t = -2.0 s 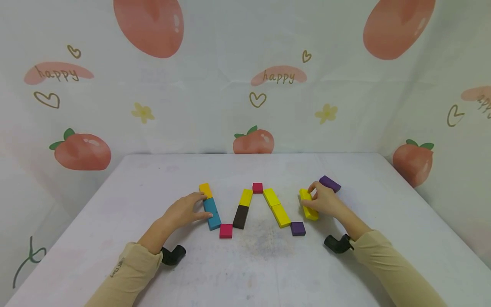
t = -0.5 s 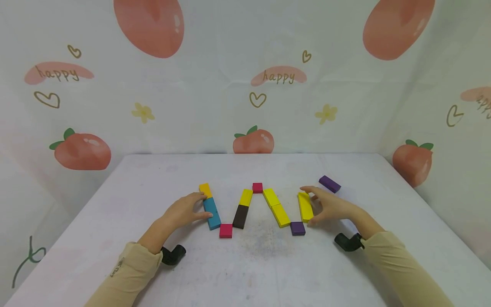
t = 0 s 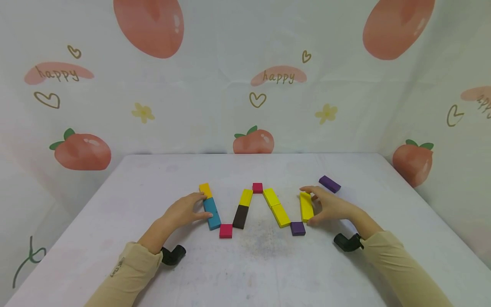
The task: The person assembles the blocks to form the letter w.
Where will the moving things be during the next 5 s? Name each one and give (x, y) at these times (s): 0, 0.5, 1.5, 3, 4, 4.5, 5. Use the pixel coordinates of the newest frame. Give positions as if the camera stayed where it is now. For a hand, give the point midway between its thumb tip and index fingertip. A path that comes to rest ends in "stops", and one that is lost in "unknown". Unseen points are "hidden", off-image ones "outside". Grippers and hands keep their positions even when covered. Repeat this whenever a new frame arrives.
right hand: (302, 207) (303, 209) (303, 211) (303, 212) (303, 211) (312, 204) (326, 191)

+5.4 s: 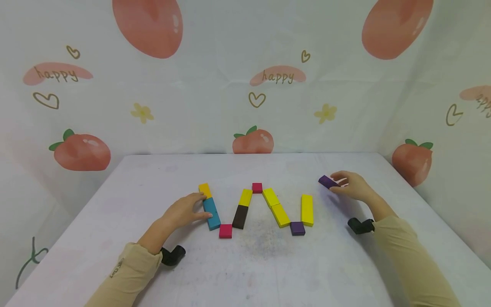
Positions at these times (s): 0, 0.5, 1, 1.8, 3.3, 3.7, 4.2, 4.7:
long purple block: (329, 183) (329, 184) (328, 183) (319, 183) (306, 186) stops
right hand: (329, 184) (330, 184) (329, 184) (320, 184) (307, 186) (306, 187) (306, 187) (310, 185)

